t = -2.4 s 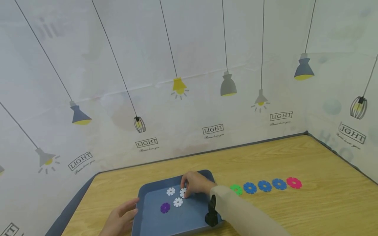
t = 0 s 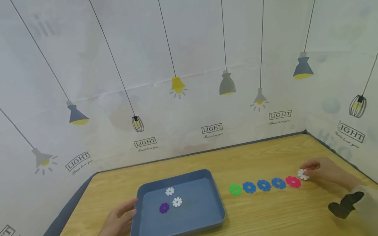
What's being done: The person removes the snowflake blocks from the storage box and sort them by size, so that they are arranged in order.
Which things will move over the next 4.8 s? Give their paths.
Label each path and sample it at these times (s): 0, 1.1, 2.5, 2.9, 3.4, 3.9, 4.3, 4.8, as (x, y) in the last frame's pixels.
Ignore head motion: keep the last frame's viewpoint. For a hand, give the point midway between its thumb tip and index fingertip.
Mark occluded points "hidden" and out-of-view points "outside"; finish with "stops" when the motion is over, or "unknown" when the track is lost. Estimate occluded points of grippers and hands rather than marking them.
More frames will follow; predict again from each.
small white snowflake block: (303, 174) (307, 181) stops
right hand: (296, 168) (300, 175) (203, 176) (181, 184) (176, 191) (177, 197) stops

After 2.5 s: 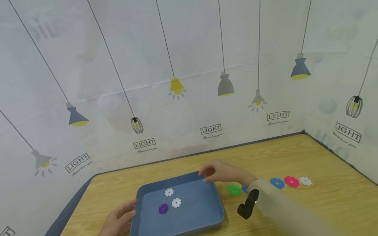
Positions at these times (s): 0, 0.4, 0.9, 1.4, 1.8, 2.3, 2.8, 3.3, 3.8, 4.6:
small white snowflake block: (176, 203) (176, 203) (176, 203) (175, 203) (176, 203) (176, 202) (187, 186) (223, 168) (252, 165) (302, 168)
right hand: (202, 177) (180, 185) (175, 192) (176, 197) (177, 198) (177, 195) (187, 180) (221, 164) (249, 160) (295, 163)

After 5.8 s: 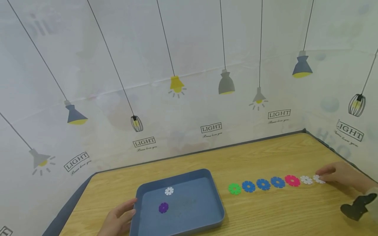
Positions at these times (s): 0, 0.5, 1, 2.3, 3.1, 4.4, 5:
purple snowflake block: (164, 208) (164, 208) (164, 208) (164, 208) (163, 207) (164, 206) (169, 202)
right hand: (311, 172) (311, 170) (278, 162) (173, 192) (167, 200) (168, 200) (171, 194)

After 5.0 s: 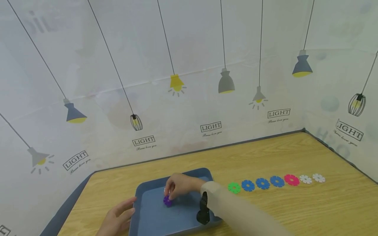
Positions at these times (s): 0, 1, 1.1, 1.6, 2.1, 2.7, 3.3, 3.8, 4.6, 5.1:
purple snowflake block: (168, 201) (244, 161) (257, 160) hidden hidden (332, 177) stops
right hand: (170, 193) (242, 157) (254, 155) unknown

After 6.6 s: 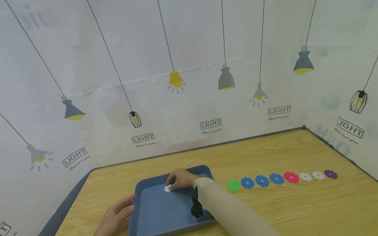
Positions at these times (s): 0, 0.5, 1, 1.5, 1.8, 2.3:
small white snowflake block: (168, 188) (168, 189) (169, 190) (168, 195) (174, 189) (204, 167)
right hand: (169, 184) (170, 185) (170, 184) (169, 188) (175, 182) (200, 164)

